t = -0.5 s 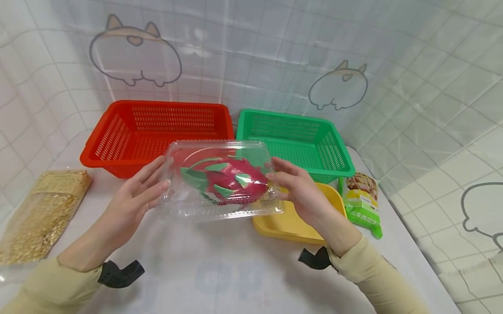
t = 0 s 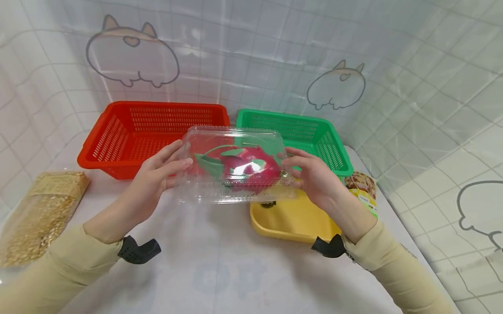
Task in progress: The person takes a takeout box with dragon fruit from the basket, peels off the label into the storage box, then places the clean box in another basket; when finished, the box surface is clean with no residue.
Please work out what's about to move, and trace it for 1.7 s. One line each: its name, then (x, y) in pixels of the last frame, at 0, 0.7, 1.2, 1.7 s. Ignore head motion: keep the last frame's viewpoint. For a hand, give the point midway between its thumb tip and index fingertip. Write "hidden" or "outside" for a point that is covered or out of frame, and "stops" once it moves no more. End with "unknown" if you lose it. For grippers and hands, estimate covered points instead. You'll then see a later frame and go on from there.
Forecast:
clear plastic takeout box with dragon fruit: (235, 165) (264, 146) (276, 138) (282, 137)
left hand: (176, 148) (212, 124) (230, 117) (242, 113)
right hand: (278, 154) (296, 138) (307, 129) (310, 122)

